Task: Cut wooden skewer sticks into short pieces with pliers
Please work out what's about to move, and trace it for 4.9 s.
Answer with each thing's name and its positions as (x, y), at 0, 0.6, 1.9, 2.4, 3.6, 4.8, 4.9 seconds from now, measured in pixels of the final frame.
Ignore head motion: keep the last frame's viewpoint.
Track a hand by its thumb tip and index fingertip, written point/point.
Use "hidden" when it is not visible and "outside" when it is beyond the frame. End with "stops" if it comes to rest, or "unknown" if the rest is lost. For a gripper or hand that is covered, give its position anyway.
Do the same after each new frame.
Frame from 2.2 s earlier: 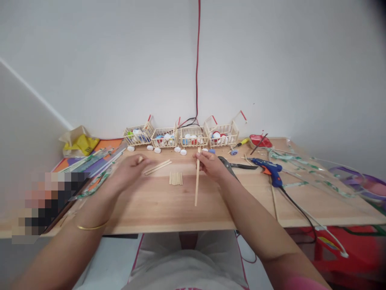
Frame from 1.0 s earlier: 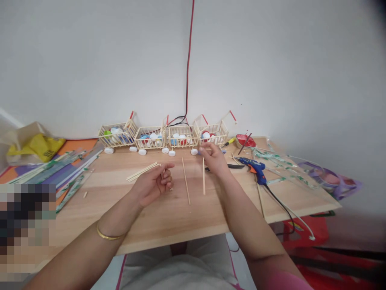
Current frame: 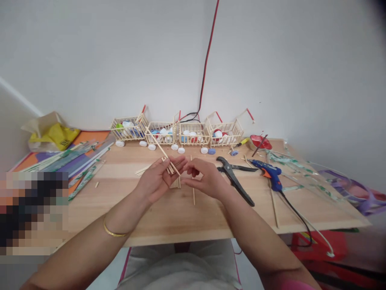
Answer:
long wooden skewer: (163, 152) (169, 154) (172, 152) (176, 154) (191, 156) (203, 173) (204, 173)
small bunch of short stick pieces: (168, 167) (173, 172) (175, 174) (177, 176) (183, 182) (187, 198) (187, 199)
left hand: (173, 160)/(177, 160) (180, 165)/(180, 166) (181, 167)/(183, 170) (184, 170)/(187, 173) (192, 179)/(197, 182) (198, 199)/(199, 206) (199, 200)/(199, 208)
right hand: (182, 181)/(185, 175) (179, 179)/(184, 174) (180, 181)/(186, 178) (190, 175)/(191, 170) (191, 175)/(189, 173) (195, 195)/(195, 191) (196, 197)/(196, 192)

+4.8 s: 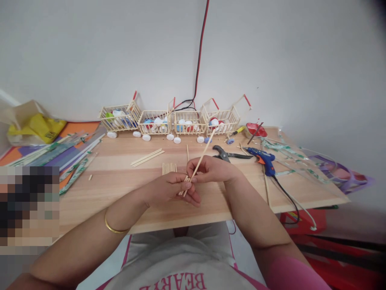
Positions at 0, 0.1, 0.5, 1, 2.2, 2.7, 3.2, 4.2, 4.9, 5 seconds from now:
black cutting pliers: (226, 155) (226, 155) (226, 155) (226, 155) (226, 155) (226, 155) (225, 162) (180, 185) (182, 183) (184, 184)
long wooden skewer: (200, 161) (201, 161) (201, 159) (201, 158) (194, 149) (187, 136) (186, 134) (198, 146) stops
small bunch of short stick pieces: (184, 186) (184, 186) (181, 181) (180, 178) (177, 164) (169, 157) (168, 158) (171, 163) stops
left hand: (195, 186)/(196, 193) (196, 187)/(196, 195) (191, 177)/(193, 182) (190, 178)/(186, 181) (185, 166)/(179, 171) (178, 158)/(175, 166) (177, 158)/(175, 166) (181, 165)/(179, 169) (177, 163)/(178, 169) (178, 163)/(178, 170)
right hand: (192, 183)/(192, 179) (193, 184)/(193, 180) (191, 180)/(191, 176) (190, 179)/(189, 176) (183, 168)/(181, 161) (227, 174)/(231, 149) (232, 173)/(231, 160) (206, 191)/(200, 173) (198, 190)/(199, 184) (199, 189)/(200, 187)

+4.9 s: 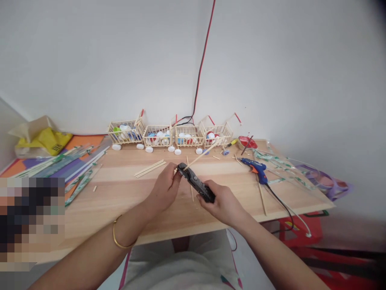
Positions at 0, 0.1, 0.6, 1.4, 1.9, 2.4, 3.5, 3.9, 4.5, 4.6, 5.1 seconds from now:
black cutting pliers: (196, 182) (197, 183) (205, 188) (210, 196) (213, 201) (209, 192) (208, 194) (205, 191) (207, 194) (208, 194) (206, 190)
long wooden skewer: (200, 155) (200, 156) (204, 160) (204, 172) (206, 179) (203, 169) (202, 167) (201, 166) (203, 169) (204, 169) (202, 166)
small bunch of short stick pieces: (176, 171) (177, 171) (181, 178) (186, 184) (188, 189) (184, 182) (183, 180) (182, 179) (187, 183) (187, 183) (186, 180)
left hand: (182, 172)/(182, 177) (183, 172)/(183, 179) (191, 179)/(188, 188) (197, 189)/(193, 192) (199, 194)/(195, 196) (196, 184)/(189, 188) (191, 180)/(187, 190) (192, 179)/(187, 189) (193, 183)/(193, 192) (194, 183)/(194, 192) (191, 180)/(191, 188)
right hand: (201, 197)/(201, 191) (201, 197)/(203, 195) (207, 200)/(212, 203) (211, 210)/(220, 217) (213, 217)/(220, 223) (209, 207)/(220, 213) (207, 198)/(216, 216) (206, 199)/(213, 212) (208, 207)/(218, 214) (209, 207)/(219, 214) (205, 204)/(212, 208)

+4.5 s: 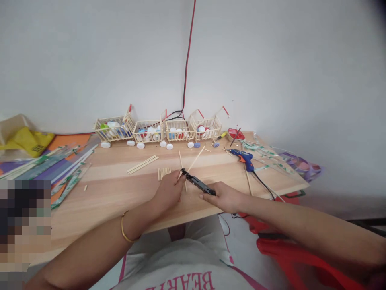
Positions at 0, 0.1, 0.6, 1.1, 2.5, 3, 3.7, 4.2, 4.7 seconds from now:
black cutting pliers: (198, 183) (199, 183) (197, 180) (201, 184) (216, 169) stops
long wooden skewer: (194, 161) (195, 161) (193, 158) (198, 157) (184, 164) (178, 165) (174, 159) (175, 158) (180, 157)
small bunch of short stick pieces: (179, 175) (180, 175) (178, 172) hidden (175, 172) (172, 171) (167, 164) (167, 162) (167, 159)
left hand: (186, 175)/(185, 183) (186, 175)/(187, 183) (183, 172)/(183, 180) (176, 173)/(179, 173) (177, 172)/(181, 168) (171, 171)/(175, 169) (172, 161)/(175, 164) (175, 158)/(177, 161) (177, 156)/(176, 163)
right hand: (200, 196)/(210, 201) (201, 196)/(210, 201) (197, 193)/(204, 197) (198, 183)/(200, 199) (183, 165)/(180, 165) (178, 162)/(176, 163) (175, 159)/(174, 161) (176, 158)/(175, 161) (180, 156)/(179, 161)

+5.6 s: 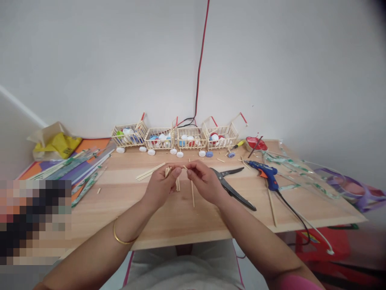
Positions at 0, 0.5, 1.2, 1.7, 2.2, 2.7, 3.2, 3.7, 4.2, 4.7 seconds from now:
long wooden skewer: (186, 168) (202, 167) (194, 166) hidden hidden hidden hidden hidden hidden hidden
small bunch of short stick pieces: (168, 172) (161, 176) (122, 210) (176, 180) (179, 181) (177, 183) (159, 182) (159, 183) (163, 184) (167, 183)
left hand: (181, 168)/(181, 170) (174, 176)/(173, 183) (131, 199)/(135, 206) (180, 176)/(185, 173) (185, 179)/(189, 176) (183, 178)/(186, 179) (165, 181)/(158, 187) (161, 179)/(160, 176) (163, 179)/(165, 178) (164, 177)/(168, 173)
right hand: (188, 172)/(184, 170) (201, 159)/(201, 160) (196, 166)/(193, 168) (179, 200)/(179, 166) (177, 195)/(176, 172) (175, 194)/(174, 174) (181, 183)/(181, 167) (185, 180)/(184, 169) (185, 180)/(184, 171) (186, 180)/(184, 173)

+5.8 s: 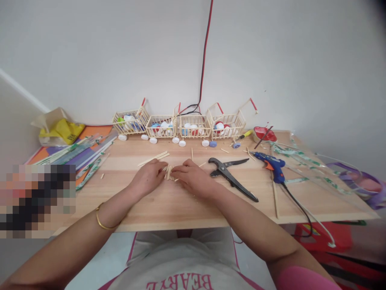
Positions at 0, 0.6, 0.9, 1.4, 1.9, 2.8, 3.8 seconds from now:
left hand: (164, 170)/(170, 166) (165, 176)/(168, 160) (166, 180)/(171, 163) (169, 178)/(173, 167) (166, 179)/(172, 166) (169, 179)/(174, 167) (167, 173)/(173, 166)
right hand: (180, 179)/(168, 177) (181, 178)/(179, 165) (178, 185)/(182, 166) (176, 184)/(178, 167) (182, 181)/(183, 167) (174, 184)/(176, 167) (179, 177)/(177, 169)

